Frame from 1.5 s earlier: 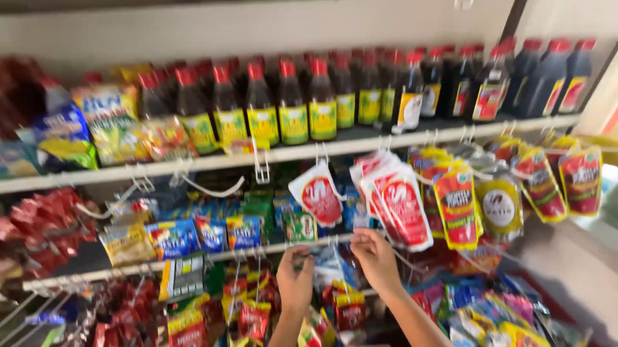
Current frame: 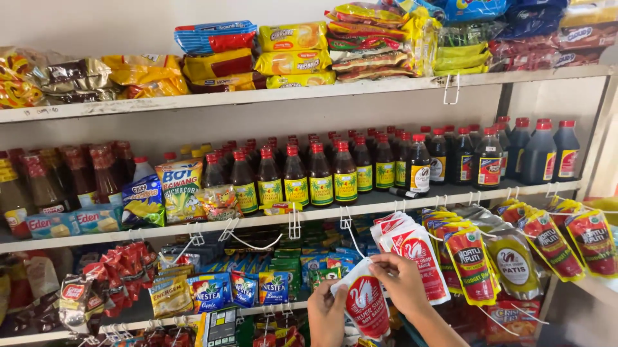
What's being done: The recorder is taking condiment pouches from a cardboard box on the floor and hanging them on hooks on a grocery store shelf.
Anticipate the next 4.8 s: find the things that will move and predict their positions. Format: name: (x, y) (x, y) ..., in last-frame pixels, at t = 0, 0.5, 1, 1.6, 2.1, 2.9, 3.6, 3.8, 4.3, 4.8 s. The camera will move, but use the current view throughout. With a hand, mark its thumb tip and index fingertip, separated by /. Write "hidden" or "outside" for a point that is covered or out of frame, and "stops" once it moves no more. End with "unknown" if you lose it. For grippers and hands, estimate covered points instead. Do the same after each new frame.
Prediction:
red and white soy sauce pouch: (365, 301) (378, 344) outside outside hidden hidden hidden hidden hidden hidden
red and white soy sauce pouch: (420, 265) (420, 265) (420, 265) (420, 265) (420, 265) (406, 276) (448, 344) outside outside outside
left hand: (343, 285)/(345, 283) (358, 326)/(359, 321) outside outside outside (398, 269)/(385, 258) (430, 322)/(432, 318) outside outside outside
right hand: (371, 268)/(371, 261) (398, 316)/(395, 307) outside outside unknown

